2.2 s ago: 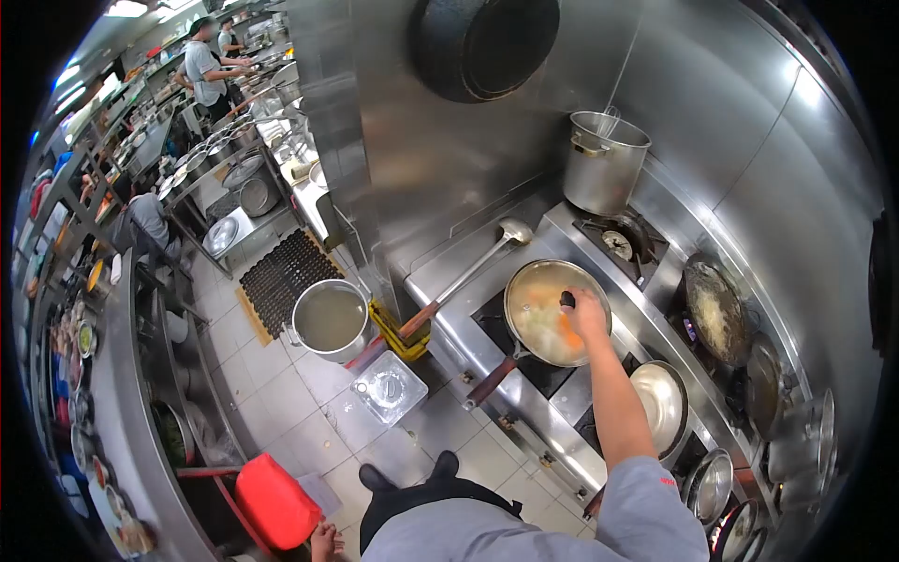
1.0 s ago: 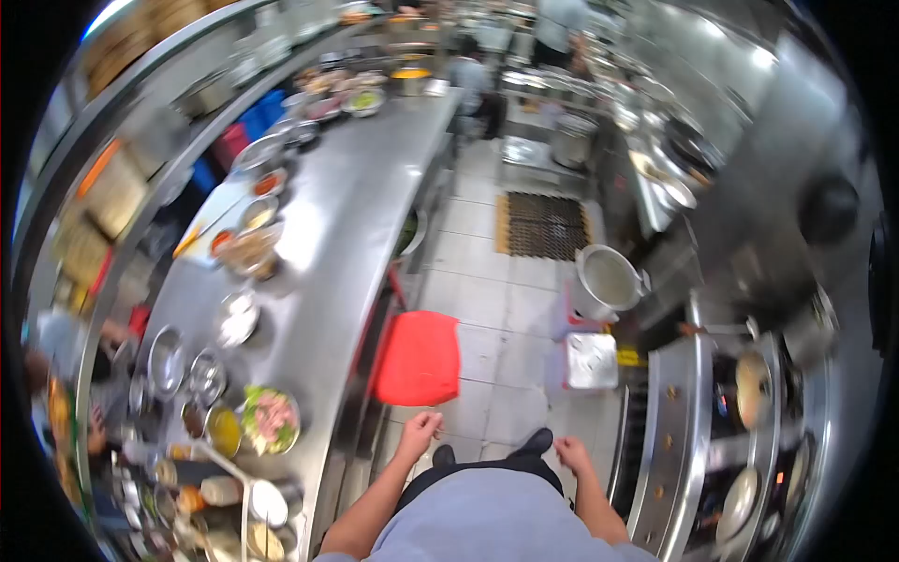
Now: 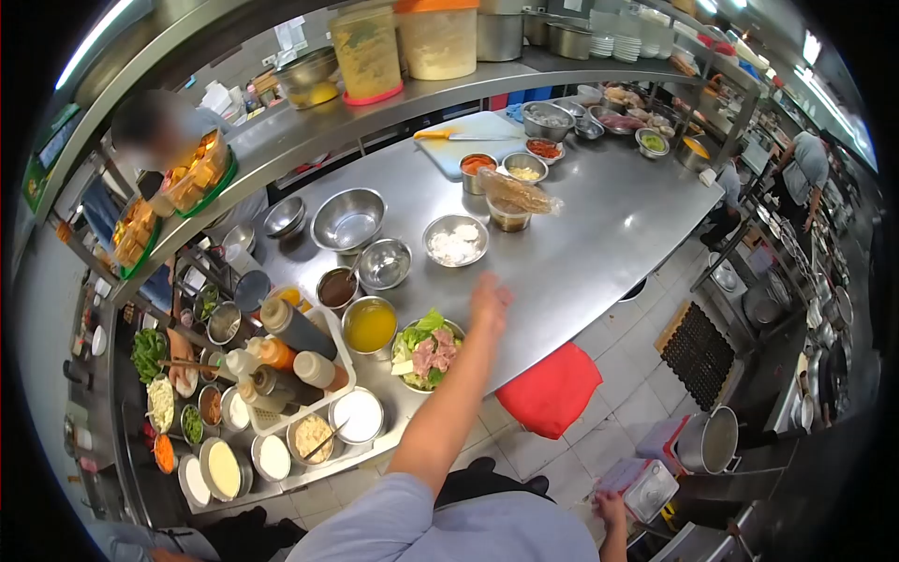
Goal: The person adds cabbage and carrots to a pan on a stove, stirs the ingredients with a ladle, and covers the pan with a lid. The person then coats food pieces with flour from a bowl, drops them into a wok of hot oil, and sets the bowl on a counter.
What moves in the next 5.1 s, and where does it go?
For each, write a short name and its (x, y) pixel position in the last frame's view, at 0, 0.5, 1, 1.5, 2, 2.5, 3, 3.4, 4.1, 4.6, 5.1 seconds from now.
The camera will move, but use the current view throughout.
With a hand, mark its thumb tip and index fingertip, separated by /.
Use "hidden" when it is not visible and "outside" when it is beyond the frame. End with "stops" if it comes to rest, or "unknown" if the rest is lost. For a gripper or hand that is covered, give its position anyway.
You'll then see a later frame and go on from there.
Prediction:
steel bowl of flour: (455, 240) (455, 239) (522, 253) (647, 438) (690, 522) outside outside outside outside outside outside
left hand: (490, 271)/(491, 269) (445, 253)/(441, 257) (510, 275)/(505, 282) (616, 451)/(609, 452) (668, 520)/(666, 516) (684, 544)/(687, 540) outside/(670, 559) outside/(660, 561) outside outside outside
right hand: (596, 492)/(596, 489) outside (617, 495)/(625, 484) (667, 466)/(685, 440) (691, 537)/(696, 532) outside outside outside outside outside unknown

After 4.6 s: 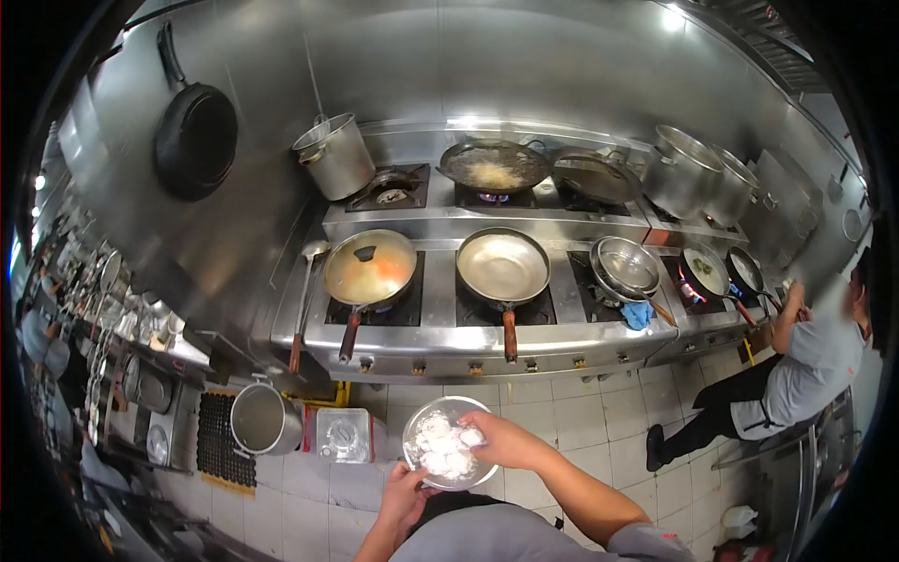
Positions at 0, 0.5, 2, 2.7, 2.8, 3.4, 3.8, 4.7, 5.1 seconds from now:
steel bowl of flour: (451, 443) (475, 355) (456, 311) (453, 357) (453, 358) (459, 360) (464, 360) (485, 283) (466, 303)
flour-coated food piece: (471, 437) (493, 331) hidden hidden hidden hidden hidden hidden hidden
flour-coated food piece: hidden hidden hidden (436, 358) (436, 359) (470, 329) (476, 337) (527, 168) (531, 170)
left hand: (424, 466)/(419, 465) (446, 378)/(440, 376) (446, 341)/(441, 344) (441, 385)/(436, 388) (441, 386)/(435, 389) (446, 391)/(439, 392) (450, 390)/(443, 390) (474, 309)/(467, 308) (464, 331)/(458, 329)
right hand: (468, 444)/(463, 422) (496, 339)/(490, 318) (488, 264)/(478, 255) (446, 362)/(429, 345) (447, 364)/(429, 347) (460, 310)/(458, 318) (463, 313)/(463, 324) (525, 172)/(527, 162) (532, 160)/(529, 157)

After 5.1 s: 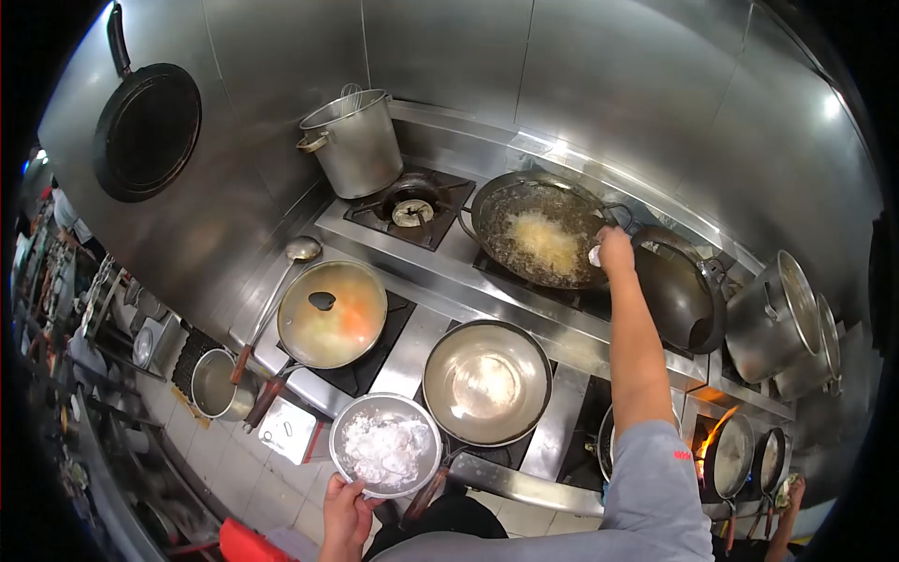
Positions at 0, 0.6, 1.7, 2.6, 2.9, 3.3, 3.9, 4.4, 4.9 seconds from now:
steel bowl of flour: (385, 444) (371, 456) (326, 498) (333, 495) (335, 495) (333, 492) (375, 466) (386, 441) (385, 444)
flour-coated food piece: hidden hidden (353, 491) (356, 493) (359, 494) (354, 481) (413, 430) (586, 231) (567, 221)
left hand: (359, 478)/(354, 474) (345, 486)/(338, 483) (309, 513)/(302, 513) (313, 510)/(307, 508) (315, 511)/(309, 509) (312, 507)/(306, 504) (343, 486)/(337, 481) (359, 476)/(354, 471) (359, 477)/(352, 473)
right hand: (603, 243)/(600, 235) (424, 435)/(412, 418) (351, 509)/(330, 486) (327, 481)/(335, 475) (328, 478)/(337, 478) (339, 502)/(339, 474) (402, 455)/(402, 428) (585, 230)/(588, 217) (588, 193)/(593, 184)

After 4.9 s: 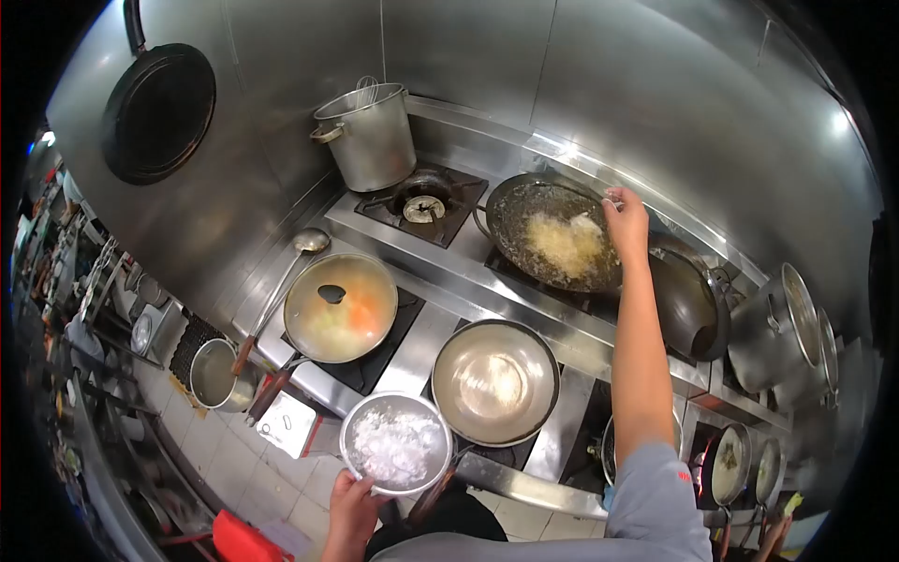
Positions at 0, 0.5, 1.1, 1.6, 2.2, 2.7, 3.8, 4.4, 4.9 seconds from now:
steel bowl of flour: (396, 443) (350, 470) (339, 490) (346, 500) (347, 501) (346, 501) (399, 471) (407, 437) (391, 447)
flour-coated food piece: hidden hidden (358, 499) (364, 490) (360, 498) (363, 506) (407, 473) (602, 261) hidden
left hand: (369, 476)/(362, 471) (332, 497)/(324, 495) (323, 509)/(317, 507) (327, 516)/(319, 515) (329, 518)/(322, 516) (327, 517)/(320, 515) (365, 491)/(359, 485) (380, 470)/(373, 465) (362, 477)/(358, 470)
right hand: (606, 199)/(612, 190) (376, 488)/(366, 461) (359, 508)/(357, 479) (351, 483)/(361, 470) (347, 481)/(354, 476) (355, 484)/(357, 480) (404, 486)/(402, 452) (609, 258)/(605, 250) (558, 308)/(548, 291)

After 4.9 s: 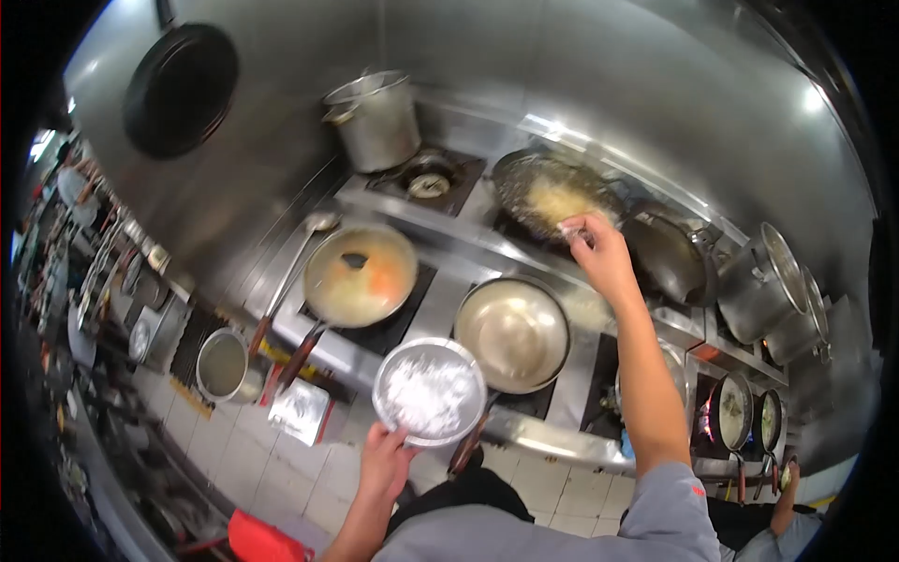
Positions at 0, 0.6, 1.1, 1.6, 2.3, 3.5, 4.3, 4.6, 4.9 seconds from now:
steel bowl of flour: (430, 391) (383, 445) (388, 459) (387, 458) (389, 457) (395, 450) (484, 369) (447, 367) (426, 380)
flour-coated food piece: hidden (374, 457) (384, 466) (390, 440) (399, 453) (397, 459) (547, 278) (598, 197) (592, 193)
left hand: (403, 425)/(398, 419) (363, 469)/(354, 470) (365, 480)/(357, 481) (364, 479)/(356, 480) (365, 478)/(358, 479) (368, 473)/(362, 469) (449, 396)/(444, 393) (425, 400)/(418, 397) (403, 418)/(398, 412)
right hand: (575, 236)/(565, 222) (394, 457)/(371, 425) (398, 471)/(379, 444) (399, 432)/(390, 413) (393, 420)/(389, 428) (377, 431)/(383, 431) (543, 291)/(546, 266) (598, 195)/(605, 187) (601, 175)/(604, 171)

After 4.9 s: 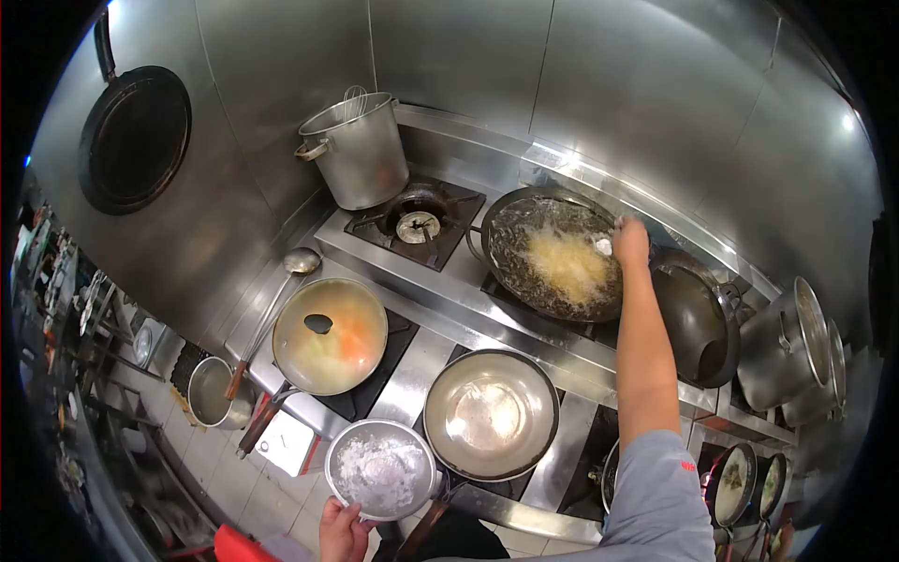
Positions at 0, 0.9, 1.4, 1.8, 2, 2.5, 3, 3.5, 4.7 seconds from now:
steel bowl of flour: (381, 469) (321, 508) (325, 524) (349, 526) (375, 517) (437, 454) (338, 496) outside hidden
flour-coated food piece: hidden (321, 501) (343, 525) (345, 516) (366, 512) (583, 271) hidden hidden hidden
left hand: (353, 505)/(348, 498) (309, 527)/(302, 526) (311, 538)/(304, 536) (323, 536)/(317, 532) (341, 528)/(336, 523) (397, 484)/(393, 478) (325, 533)/(319, 529) outside unknown
right hand: (617, 224)/(621, 219) (321, 508)/(320, 487) (343, 500)/(332, 502) (322, 519)/(340, 505) (367, 526)/(375, 492) (578, 276)/(590, 255) (582, 196)/(585, 187) (131, 492)/(127, 475) outside

